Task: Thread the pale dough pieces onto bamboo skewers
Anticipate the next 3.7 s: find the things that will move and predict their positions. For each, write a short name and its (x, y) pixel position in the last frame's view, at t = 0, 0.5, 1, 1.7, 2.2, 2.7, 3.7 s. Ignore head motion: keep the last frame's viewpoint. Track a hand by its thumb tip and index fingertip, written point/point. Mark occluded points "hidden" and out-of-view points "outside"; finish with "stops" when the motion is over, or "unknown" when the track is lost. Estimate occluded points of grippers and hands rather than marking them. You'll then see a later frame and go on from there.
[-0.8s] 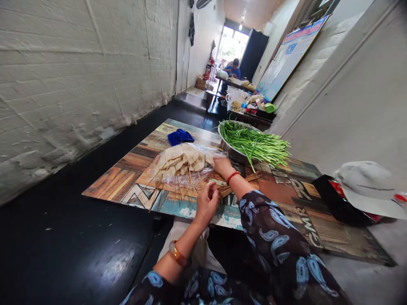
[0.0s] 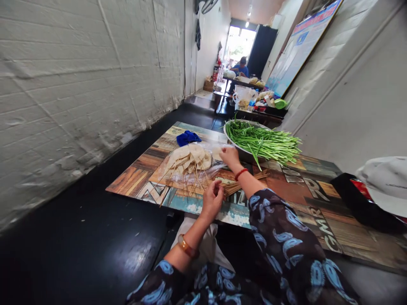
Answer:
pale flat dough piece: (218, 155) (229, 182) (224, 175) (237, 166) (239, 162) (237, 162) (241, 168)
bunch of bamboo skewers: (240, 183) (240, 183) (240, 183) (250, 180) (255, 180) (256, 181) (268, 180)
left hand: (223, 187)/(223, 183) (226, 184)/(229, 181) (230, 181)/(225, 174) (242, 168)/(236, 164) (242, 165)/(237, 161) (242, 165)/(237, 161) (246, 170)/(243, 167)
right hand: (221, 154)/(218, 155) (233, 183)/(231, 179) (255, 180)/(250, 178) (239, 181)/(237, 180) (238, 189)/(236, 187) (245, 176)/(243, 179) (247, 176)/(244, 172)

